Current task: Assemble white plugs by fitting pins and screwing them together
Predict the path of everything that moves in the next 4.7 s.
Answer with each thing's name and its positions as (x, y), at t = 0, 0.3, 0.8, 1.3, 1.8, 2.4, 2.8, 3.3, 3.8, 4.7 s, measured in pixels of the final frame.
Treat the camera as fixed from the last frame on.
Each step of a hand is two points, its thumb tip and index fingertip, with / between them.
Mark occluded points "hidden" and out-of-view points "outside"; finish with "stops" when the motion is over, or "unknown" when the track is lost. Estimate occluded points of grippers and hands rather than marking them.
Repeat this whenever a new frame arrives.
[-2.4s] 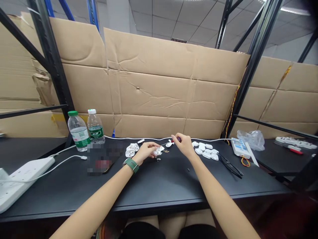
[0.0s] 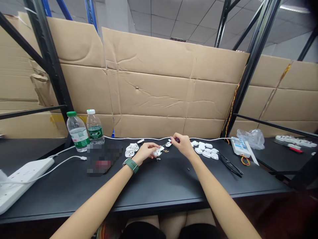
purple-handled screwdriver: (172, 141) (172, 141) (171, 141) (170, 143) (169, 143) (166, 143) (169, 142) (170, 142) (170, 143) (165, 143)
white plug body: (157, 153) (157, 153) (157, 155) (155, 153) (157, 153) (156, 153) (157, 151) (158, 149) (160, 148) (151, 144)
left hand: (158, 149)/(161, 148) (159, 149)/(161, 148) (159, 150)/(161, 150) (157, 149)/(159, 147) (159, 148)/(160, 147) (159, 148)/(160, 147) (158, 147)/(160, 147) (158, 145)/(160, 143) (160, 145)/(162, 143) (151, 141)/(154, 139)
right hand: (172, 138)/(174, 143) (171, 139)/(174, 143) (169, 141)/(172, 143) (168, 143)/(168, 145) (167, 141)/(168, 144) (166, 143)/(165, 142) (168, 141)/(172, 147) (172, 140)/(173, 145) (173, 142)/(175, 145) (168, 144)/(166, 144)

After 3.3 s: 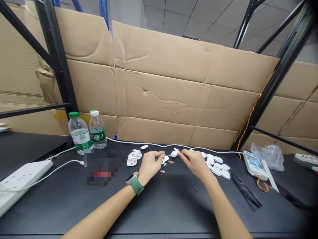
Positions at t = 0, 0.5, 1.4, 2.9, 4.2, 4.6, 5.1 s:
purple-handled screwdriver: (177, 155) (178, 156) (172, 155) (181, 163) hidden hidden (176, 164)
white plug body: (163, 160) (166, 159) (157, 154) (159, 158) (156, 158) (157, 160) (159, 161)
left hand: (164, 156)/(166, 153) (166, 156)/(169, 153) (157, 151)/(159, 147) (159, 156)/(163, 155) (156, 153)/(159, 154) (158, 154)/(160, 155) (160, 157)/(161, 156)
right hand: (180, 153)/(181, 159) (181, 155)/(183, 159) (175, 156)/(173, 156) (176, 158)/(180, 160) (162, 166)/(161, 167) (162, 169)/(162, 169) (169, 160)/(167, 160)

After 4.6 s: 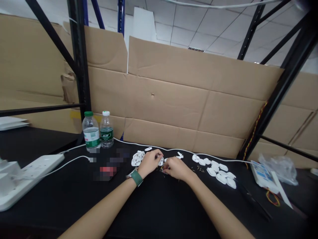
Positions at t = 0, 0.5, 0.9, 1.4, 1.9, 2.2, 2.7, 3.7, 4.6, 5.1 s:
purple-handled screwdriver: hidden (180, 167) (180, 169) (180, 173) (180, 173) (180, 174) (179, 174) (180, 170) (183, 170) (182, 152)
white plug body: (161, 161) (162, 162) (165, 163) (166, 163) (167, 162) (167, 162) (167, 163) (167, 164) (167, 166) (167, 166)
left hand: (162, 155)/(164, 157) (164, 159)/(164, 158) (164, 159)/(167, 159) (168, 163)/(169, 159) (169, 163)/(170, 159) (170, 163)/(170, 159) (173, 166)/(170, 160) (172, 163)/(171, 163) (170, 164)/(170, 161) (169, 164)/(169, 162)
right hand: (165, 171)/(165, 171) (172, 162)/(171, 163) (172, 159)/(169, 159) (170, 160)/(168, 161) (170, 161)/(167, 162) (170, 160)/(168, 161) (169, 161)/(169, 162) (170, 161)/(172, 161) (182, 165)/(183, 163) (186, 147)/(186, 142)

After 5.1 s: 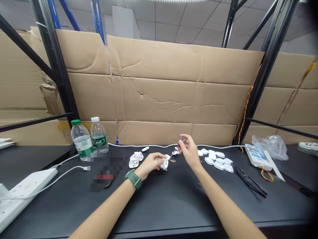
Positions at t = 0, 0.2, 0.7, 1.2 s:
right hand: (180, 141)/(180, 136) (176, 144)/(176, 139) stops

